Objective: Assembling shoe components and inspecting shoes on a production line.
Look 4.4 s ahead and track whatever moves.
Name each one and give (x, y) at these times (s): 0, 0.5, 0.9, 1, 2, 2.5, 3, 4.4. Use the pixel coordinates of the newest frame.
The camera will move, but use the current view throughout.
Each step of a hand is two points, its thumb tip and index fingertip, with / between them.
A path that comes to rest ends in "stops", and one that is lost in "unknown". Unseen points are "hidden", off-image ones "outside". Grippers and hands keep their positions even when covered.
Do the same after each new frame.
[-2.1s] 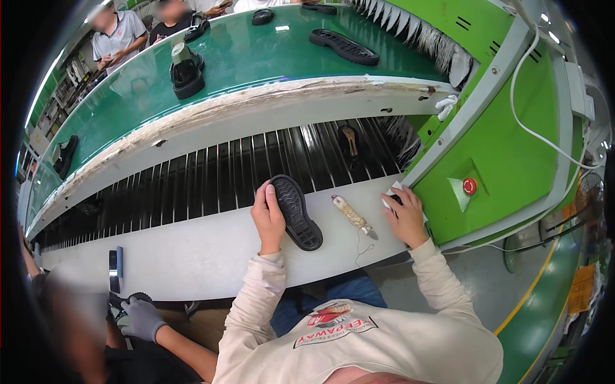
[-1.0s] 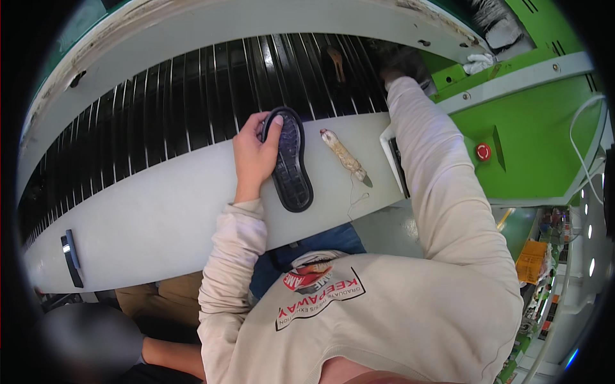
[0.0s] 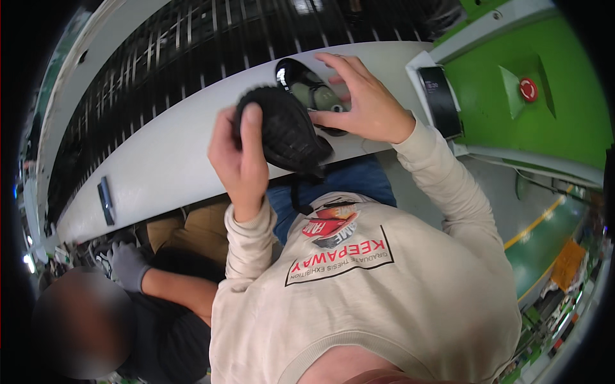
black rubber sole: (285, 132) (276, 116) (276, 117) (274, 122) (260, 113) (262, 112) (263, 113) (290, 106)
glossy black shoe upper on green last: (311, 94) (323, 91) (352, 96) (342, 116) (308, 152) (308, 152) (309, 152) (329, 140)
left hand: (256, 109)/(262, 110) (247, 81)/(252, 78) (246, 87)/(253, 77) (243, 95)/(248, 76) (303, 131)/(255, 92) (298, 127)/(254, 88) (302, 128)/(257, 91) (321, 124)/(291, 91)
right hand: (319, 116)/(312, 63) (327, 119)/(346, 73) (342, 140)/(376, 88) (331, 166)/(368, 105) (317, 197)/(331, 137) (316, 196)/(331, 136) (316, 197)/(331, 136) (339, 178)/(355, 124)

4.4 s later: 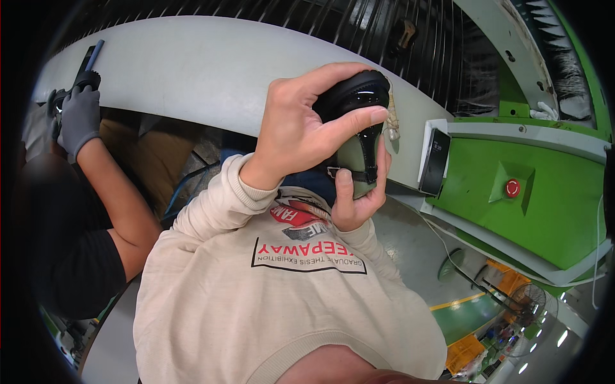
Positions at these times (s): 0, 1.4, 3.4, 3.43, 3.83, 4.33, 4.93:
black rubber sole: (348, 86) (351, 104) (386, 114) (385, 104) (371, 92) (384, 91) (386, 90)
glossy black shoe upper on green last: (358, 134) (379, 125) (345, 106) (343, 101) (335, 92) (348, 93) (358, 97)
left hand: (376, 116)/(370, 76) (344, 113)/(344, 99) (346, 143)/(358, 75) (344, 135)/(353, 71) (336, 123)/(328, 67) (345, 124)/(332, 71) (353, 127)/(343, 71)
right hand: (338, 172)/(376, 136) (374, 152)/(394, 122) (360, 145)/(372, 76) (366, 137)/(380, 59) (416, 76)/(354, 31) (411, 69)/(366, 42) (409, 79)/(371, 50)

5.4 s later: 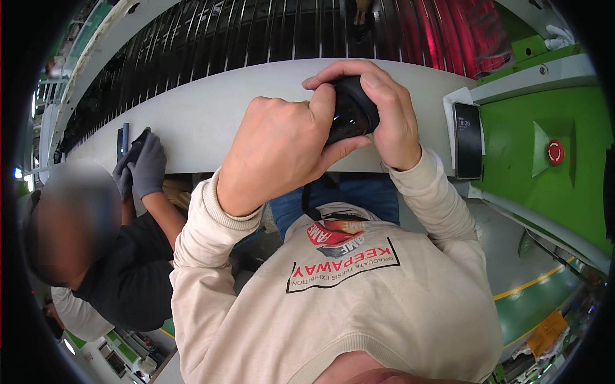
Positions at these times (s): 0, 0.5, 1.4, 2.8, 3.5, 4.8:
black rubber sole: (359, 98) (320, 141) (302, 167) (345, 145) (310, 144) (312, 132)
glossy black shoe upper on green last: (344, 115) (300, 162) (298, 144) (333, 138) (314, 119) (315, 111)
left hand: (354, 146)/(318, 97) (318, 179)/(299, 132) (318, 175)/(290, 126) (332, 163)/(337, 112) (316, 145)/(282, 102) (308, 133)/(278, 100)
right hand: (374, 81)/(327, 80) (324, 157)/(294, 115) (327, 159)/(314, 147) (344, 172)/(369, 96) (332, 145)/(338, 83) (320, 148)/(341, 77)

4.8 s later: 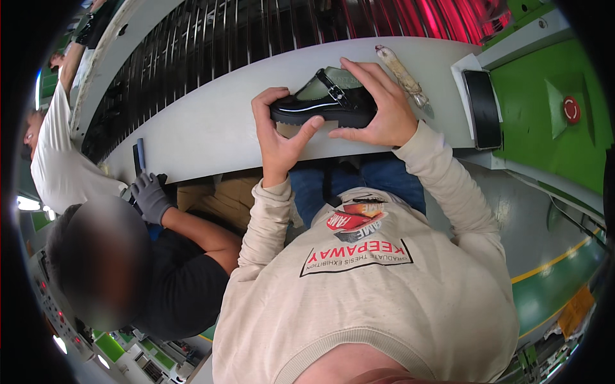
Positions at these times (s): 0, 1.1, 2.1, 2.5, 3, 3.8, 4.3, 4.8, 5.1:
black rubber sole: (325, 119) (344, 108) (335, 116) (339, 116) (344, 120) (340, 109) (344, 112) (341, 113) (353, 91)
glossy black shoe upper on green last: (325, 98) (326, 118) (319, 128) (322, 126) (328, 136) (329, 129) (331, 133) (325, 127) (345, 122)
left hand: (321, 120)/(285, 92) (285, 84)/(287, 76) (255, 67)/(301, 76) (261, 60)/(305, 79) (278, 60)/(317, 86) (278, 52)/(316, 79) (278, 52)/(318, 78) (279, 50)/(312, 76) (314, 35)/(330, 67)
right hand: (335, 134)/(344, 60) (348, 144)/(336, 97) (342, 159)/(322, 105) (327, 93)/(334, 100) (318, 107)/(345, 107) (327, 118)/(351, 125) (342, 137)/(358, 131) (346, 137)/(347, 120) (330, 169)/(353, 89)

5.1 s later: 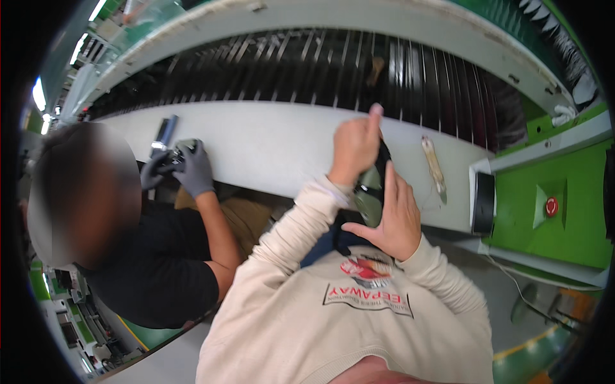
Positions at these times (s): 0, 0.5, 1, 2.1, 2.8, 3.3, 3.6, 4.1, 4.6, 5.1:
black rubber sole: (385, 163) (398, 112) (369, 178) outside outside outside stops
glossy black shoe upper on green last: (371, 187) (405, 175) (403, 176) outside outside outside stops
black rubber sole: hidden hidden hidden hidden hidden (536, 15) (508, 68) (403, 162) (409, 167) (387, 159)
left hand: (378, 109)/(375, 138) (430, 151)/(425, 108) (367, 98)/(410, 86) (387, 150)/(384, 136) (397, 164)/(397, 153) (396, 166)/(395, 157) (382, 142)/(385, 132) (397, 166)/(398, 150) (416, 147)/(412, 131) (389, 119)/(385, 121)
right hand: (352, 222)/(394, 163) (392, 224)/(431, 162) (404, 227)/(409, 168) unknown

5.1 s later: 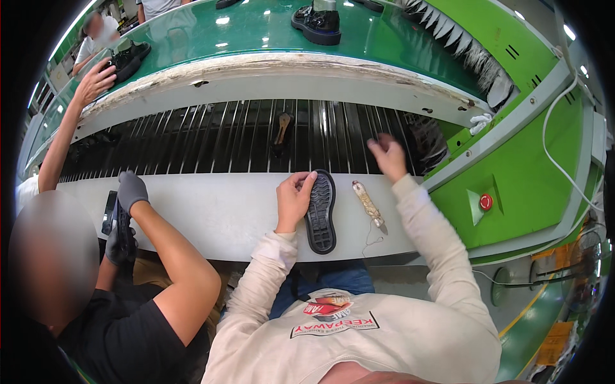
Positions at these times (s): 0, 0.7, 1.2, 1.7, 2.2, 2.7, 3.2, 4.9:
glossy black shoe upper on green last: hidden hidden (369, 163) (365, 191) (363, 196) (341, 244) (335, 247) (332, 239)
left hand: (315, 174)/(311, 176) (320, 185)/(312, 185) (321, 179)/(312, 174) (313, 178)/(310, 173) (308, 169)/(306, 164) (344, 222)/(330, 184) (349, 226)/(332, 190) (344, 216)/(329, 186)
right hand: (368, 142)/(377, 135) (405, 139)/(414, 135) (393, 159)/(360, 158) (360, 211)/(358, 193) (353, 225)/(362, 196) (335, 280)/(349, 233) (333, 284)/(346, 235) (332, 278)/(345, 229)

